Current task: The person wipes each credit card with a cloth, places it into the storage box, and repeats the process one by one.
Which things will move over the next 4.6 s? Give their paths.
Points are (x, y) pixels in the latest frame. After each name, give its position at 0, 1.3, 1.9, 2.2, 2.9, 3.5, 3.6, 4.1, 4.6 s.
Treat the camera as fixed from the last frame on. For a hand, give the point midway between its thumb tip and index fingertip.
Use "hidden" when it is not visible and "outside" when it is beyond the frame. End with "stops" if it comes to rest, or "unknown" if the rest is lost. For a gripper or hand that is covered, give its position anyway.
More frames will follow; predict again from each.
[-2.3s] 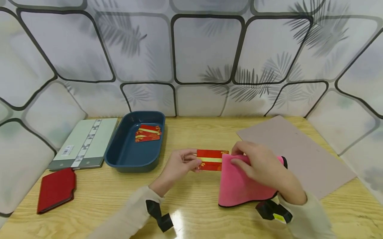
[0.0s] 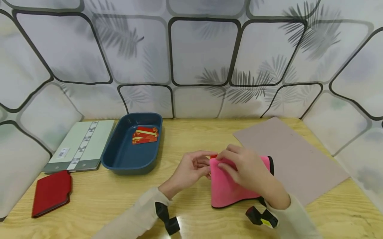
red credit card with gold stripe: (214, 157) (211, 166) (210, 165) (209, 162) (146, 129) (144, 136) stops
pink cloth with black trim: (236, 183) (238, 180) (238, 182) (247, 178) (249, 178) (248, 180) (247, 179) (249, 178) (252, 178)
left hand: (215, 161) (213, 161) (210, 161) (200, 156) (134, 124) (134, 132) (132, 132) (141, 134) (188, 147)
right hand: (217, 163) (222, 159) (223, 162) (233, 155) (233, 157) (231, 160) (229, 159) (233, 158) (239, 157)

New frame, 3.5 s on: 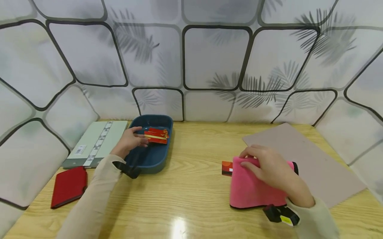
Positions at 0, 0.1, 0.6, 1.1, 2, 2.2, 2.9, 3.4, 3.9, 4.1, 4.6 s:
red credit card with gold stripe: (228, 169) (228, 169) (228, 169) (228, 169) (231, 169) (231, 167) (231, 162) (234, 158) (236, 157) (237, 154) (236, 160)
left hand: (145, 133) (144, 132) (152, 135) (198, 149) (228, 169) (227, 169) (224, 157) (233, 155) (238, 159) (240, 159) (235, 157)
right hand: (240, 163) (238, 162) (242, 161) (248, 160) (247, 158) (248, 157) (249, 161) (246, 160) (244, 159) (243, 160) (248, 158)

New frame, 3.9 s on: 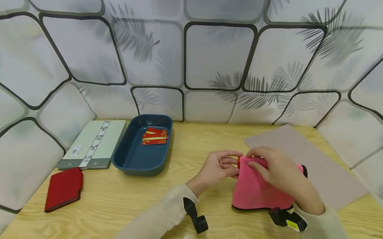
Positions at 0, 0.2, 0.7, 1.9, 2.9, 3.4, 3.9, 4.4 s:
red credit card with gold stripe: (239, 161) (240, 158) (240, 164) (232, 156) (241, 162) (233, 164) (234, 157) (240, 163)
pink cloth with black trim: (261, 185) (262, 186) (266, 184) (253, 184) (274, 179) (258, 183) (255, 186) (272, 180)
left hand: (240, 162) (242, 162) (237, 160) (232, 160) (230, 158) (233, 161) (233, 161) (229, 157)
right hand: (246, 163) (246, 164) (251, 161) (239, 161) (260, 154) (242, 160) (239, 162) (259, 154)

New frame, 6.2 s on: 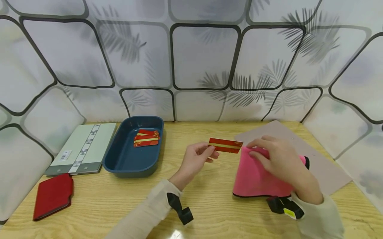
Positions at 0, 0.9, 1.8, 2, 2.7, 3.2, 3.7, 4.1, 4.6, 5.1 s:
red credit card with gold stripe: (226, 145) (229, 150) (225, 154) (224, 163) (229, 161) (220, 155) (227, 163) (231, 161) (224, 161) (224, 155)
pink cloth with black trim: (262, 174) (257, 174) (247, 181) (250, 180) (259, 174) (241, 181) (255, 178) (262, 174) (249, 179) (245, 183)
left hand: (216, 148) (220, 146) (226, 160) (225, 161) (223, 159) (222, 160) (224, 161) stops
right hand: (248, 151) (243, 152) (230, 160) (234, 158) (244, 148) (224, 159) (240, 156) (249, 152) (233, 159) (227, 163)

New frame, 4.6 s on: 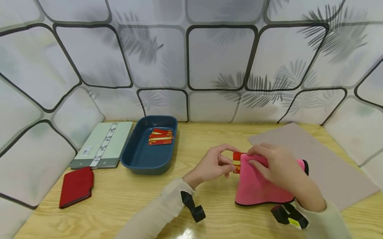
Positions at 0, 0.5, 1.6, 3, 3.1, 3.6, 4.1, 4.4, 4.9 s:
red credit card with gold stripe: (238, 162) (238, 156) (240, 157) (160, 136) stops
pink cloth with black trim: (264, 181) (259, 185) (285, 179) (268, 182) (267, 182) (267, 184) (251, 204) (244, 195) (239, 184)
left hand: (238, 160) (238, 160) (227, 150) (150, 134) (151, 134) (151, 134) (162, 136) (169, 138) (173, 139)
right hand: (247, 160) (240, 165) (271, 153) (250, 159) (249, 160) (248, 162) (229, 176) (222, 168) (220, 162)

